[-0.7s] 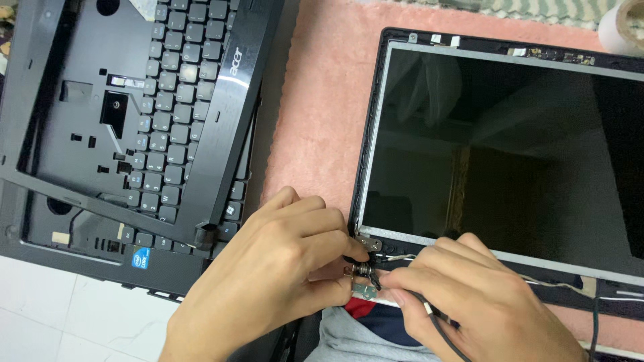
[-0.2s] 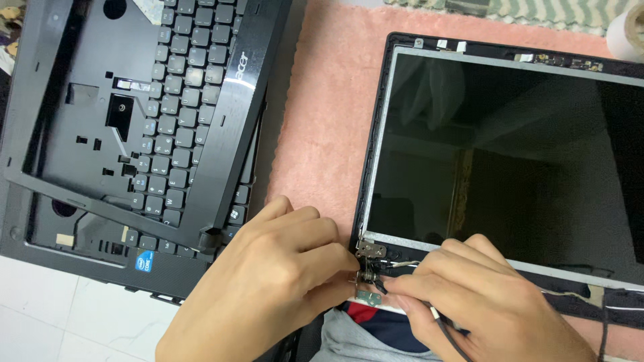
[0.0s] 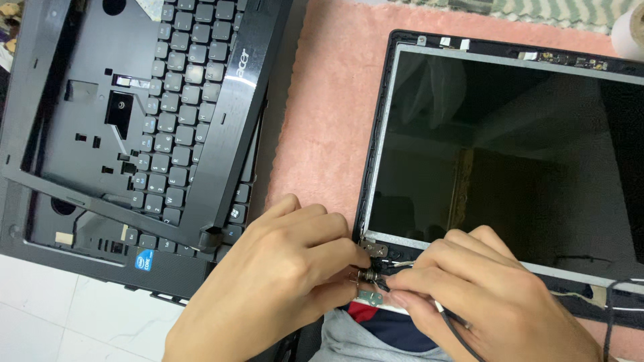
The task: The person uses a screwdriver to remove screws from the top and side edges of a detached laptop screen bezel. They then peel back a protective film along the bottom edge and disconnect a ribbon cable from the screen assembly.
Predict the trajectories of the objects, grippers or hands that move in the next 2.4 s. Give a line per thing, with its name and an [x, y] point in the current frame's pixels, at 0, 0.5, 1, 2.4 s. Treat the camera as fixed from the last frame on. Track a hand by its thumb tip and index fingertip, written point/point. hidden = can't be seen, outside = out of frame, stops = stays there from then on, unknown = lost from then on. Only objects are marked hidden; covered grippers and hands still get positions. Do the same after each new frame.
black display cable: [442, 312] [456, 327] [466, 336] [439, 311]
left hand: [357, 285]/[357, 267] [370, 287]/[366, 266] [363, 279]/[366, 269] [367, 286]/[371, 266]
right hand: [396, 294]/[396, 291] [390, 293]/[376, 268] [390, 294]/[406, 299] [464, 315]/[438, 288]

